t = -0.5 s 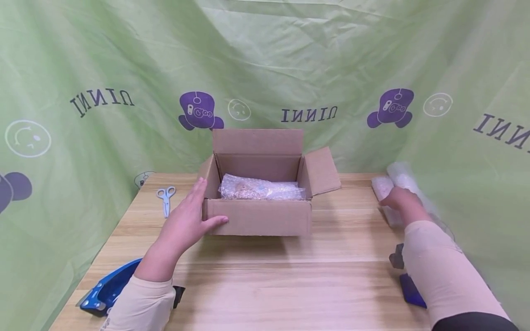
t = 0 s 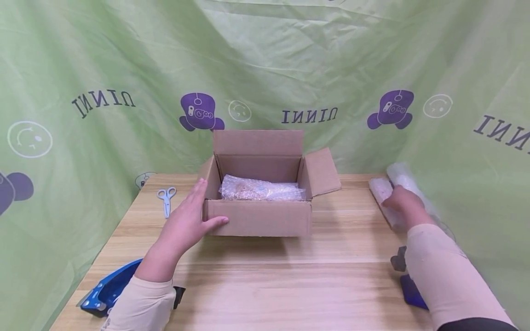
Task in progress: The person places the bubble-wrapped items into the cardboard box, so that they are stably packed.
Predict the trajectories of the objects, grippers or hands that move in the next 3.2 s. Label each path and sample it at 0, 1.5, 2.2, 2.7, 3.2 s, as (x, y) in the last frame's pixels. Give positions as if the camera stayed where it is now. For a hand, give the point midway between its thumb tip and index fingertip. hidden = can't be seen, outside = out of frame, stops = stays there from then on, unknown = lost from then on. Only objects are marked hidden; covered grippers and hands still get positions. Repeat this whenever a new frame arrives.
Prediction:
short bubble-wrapped roll: (388, 202) (267, 160) (259, 175) (265, 174) (266, 174)
right hand: (392, 196) (280, 162) (266, 179) (267, 183) (267, 184)

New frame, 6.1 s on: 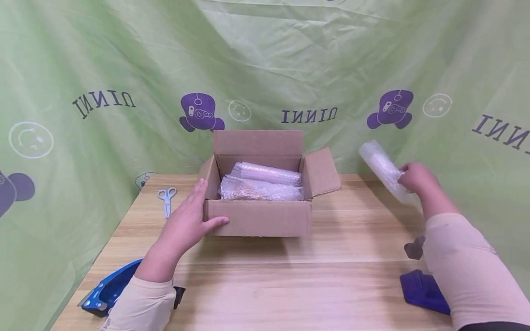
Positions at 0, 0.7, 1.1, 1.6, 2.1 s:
long bubble-wrapped roll: hidden (345, 140) (298, 141) (264, 182) (260, 183)

